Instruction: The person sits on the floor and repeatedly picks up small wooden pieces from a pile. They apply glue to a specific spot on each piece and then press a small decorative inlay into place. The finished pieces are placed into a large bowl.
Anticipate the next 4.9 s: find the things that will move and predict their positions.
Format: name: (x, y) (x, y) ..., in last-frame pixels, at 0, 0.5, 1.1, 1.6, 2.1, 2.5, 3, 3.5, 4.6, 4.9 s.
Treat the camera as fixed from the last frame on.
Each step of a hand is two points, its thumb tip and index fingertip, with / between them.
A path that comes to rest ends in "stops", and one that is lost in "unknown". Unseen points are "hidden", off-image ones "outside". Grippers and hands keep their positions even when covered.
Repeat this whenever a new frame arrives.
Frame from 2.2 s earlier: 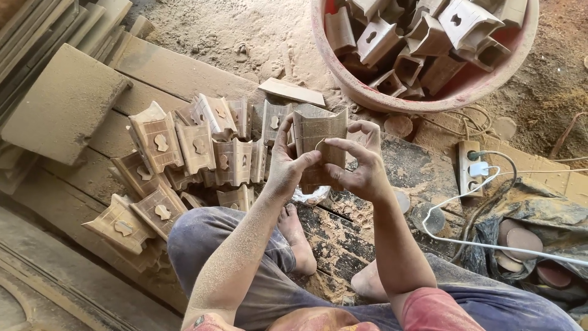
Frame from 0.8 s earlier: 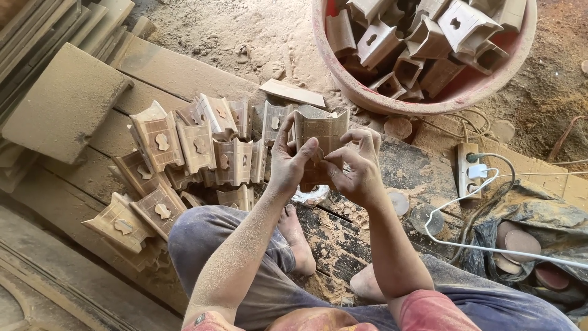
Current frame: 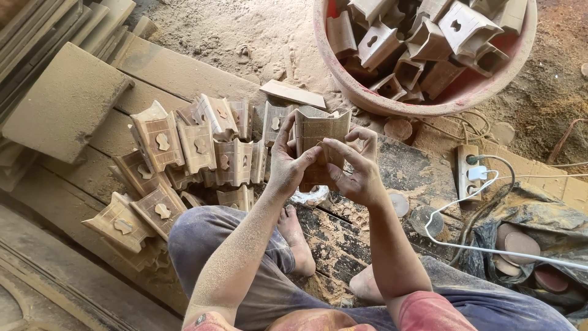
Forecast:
hollow carved wooden holder: (322, 143) (324, 144) (324, 145) (305, 137) (309, 137) (307, 150) (311, 156) (309, 155) (313, 157) (312, 159)
small wooden inlay: (322, 152) (324, 151) (323, 152) (305, 141) (309, 141) (300, 155) (307, 161) (308, 158) (312, 161) (312, 162)
small white glue bottle: (355, 173) (355, 173) (355, 173) (355, 173) (358, 178) (356, 130) (271, 133) (258, 142) (234, 140) (219, 142)
left hand: (320, 149)/(296, 113) (325, 154)/(297, 112) (325, 156)/(297, 113) (305, 139)/(275, 115) (309, 141)/(282, 119) (301, 154)/(278, 132) (308, 162)/(285, 139) (311, 159)/(282, 138) (311, 161)/(284, 144) (311, 163)/(284, 147)
right hand: (326, 164)/(328, 143) (325, 165)/(330, 144) (327, 165)/(333, 139) (361, 196)/(370, 169) (352, 189)/(359, 178) (353, 150)/(360, 144) (364, 147)/(368, 133) (361, 141)/(369, 128) (349, 147)/(370, 139) (345, 151)/(367, 143)

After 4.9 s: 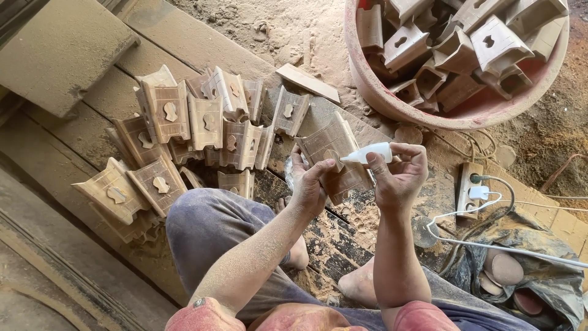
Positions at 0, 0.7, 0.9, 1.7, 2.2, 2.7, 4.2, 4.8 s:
small white glue bottle: (370, 154) (370, 157) (373, 158) (371, 159) (372, 159) (370, 159) (401, 156) (413, 149)
right hand: (371, 154)/(395, 149) (365, 155)/(392, 153) (368, 155)/(395, 154) (366, 156)/(393, 161) (366, 156)/(395, 161) (370, 155)/(397, 163) (407, 148)/(437, 155) (430, 144)/(445, 138)

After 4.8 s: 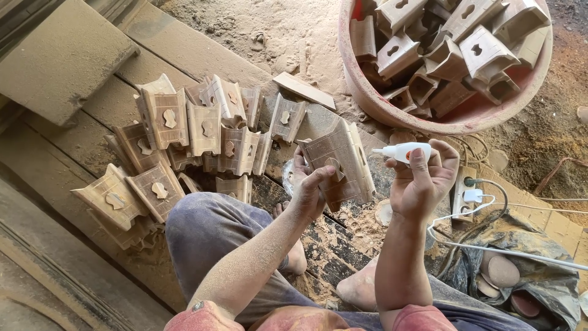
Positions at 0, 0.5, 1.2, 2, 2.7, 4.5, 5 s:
hollow carved wooden holder: (336, 165) (337, 164) (334, 163) (341, 164) (164, 120) (125, 150) (125, 150)
small wooden inlay: (334, 169) (335, 170) (335, 166) (345, 165) (163, 119) (125, 150) (125, 150)
small white glue bottle: (405, 153) (407, 152) (417, 148) (422, 144) (426, 129) (355, 192) (355, 192)
left hand: (334, 169)/(310, 142) (337, 169)/(311, 141) (340, 166)/(309, 139) (331, 166)/(316, 134) (140, 133)/(120, 92) (195, 159)/(174, 142) (285, 218)/(277, 216)
right hand: (421, 148)/(435, 142) (423, 149)/(434, 141) (437, 146)/(439, 138) (439, 144)/(440, 142) (435, 134)/(439, 144) (433, 127)/(439, 115) (388, 109)/(386, 105)

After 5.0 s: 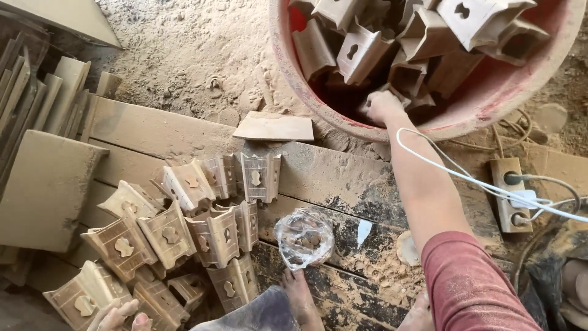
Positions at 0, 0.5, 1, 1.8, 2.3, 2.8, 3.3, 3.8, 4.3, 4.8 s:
hollow carved wooden holder: (390, 99) (376, 99) (289, 291) (239, 255) (228, 256) (238, 264) (266, 267) (268, 262) (267, 258) (268, 266)
small wooden inlay: hidden hidden hidden hidden hidden (289, 261) (271, 278) (273, 271) (273, 267) (272, 276)
left hand: (295, 275)/(288, 270) outside/(165, 315) (302, 321)/(241, 244) (220, 273)/(183, 244) (198, 266)/(173, 248) (226, 266)/(191, 244) (268, 283)/(215, 236) (271, 278)/(218, 231) (276, 278)/(223, 233) (267, 278)/(223, 232)
right hand: (370, 116)/(367, 111) (400, 106)/(405, 105) (305, 255)/(327, 247) (298, 245)/(304, 234) (300, 221)/(300, 216) (293, 258)/(304, 235) (271, 296)/(283, 253) (278, 280)/(275, 267) (280, 279)/(272, 272) (272, 295)/(273, 270)

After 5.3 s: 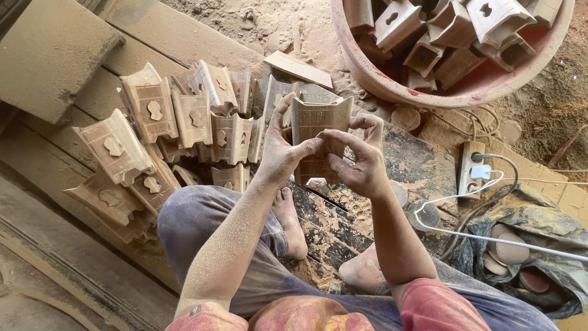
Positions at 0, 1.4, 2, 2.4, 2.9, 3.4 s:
hollow carved wooden holder: (322, 137) (315, 124) (317, 132) (319, 132) (314, 127) (315, 129)
left hand: (324, 142)/(295, 96) (323, 139)/(283, 96) (316, 135)/(286, 96) (323, 139)/(288, 96) (324, 136)/(284, 98) (319, 135)/(284, 99)
right hand: (325, 155)/(331, 129) (330, 141)/(334, 146) (323, 149)/(325, 128) (323, 148)/(331, 128) (336, 138)/(337, 134) (323, 148)/(332, 128)

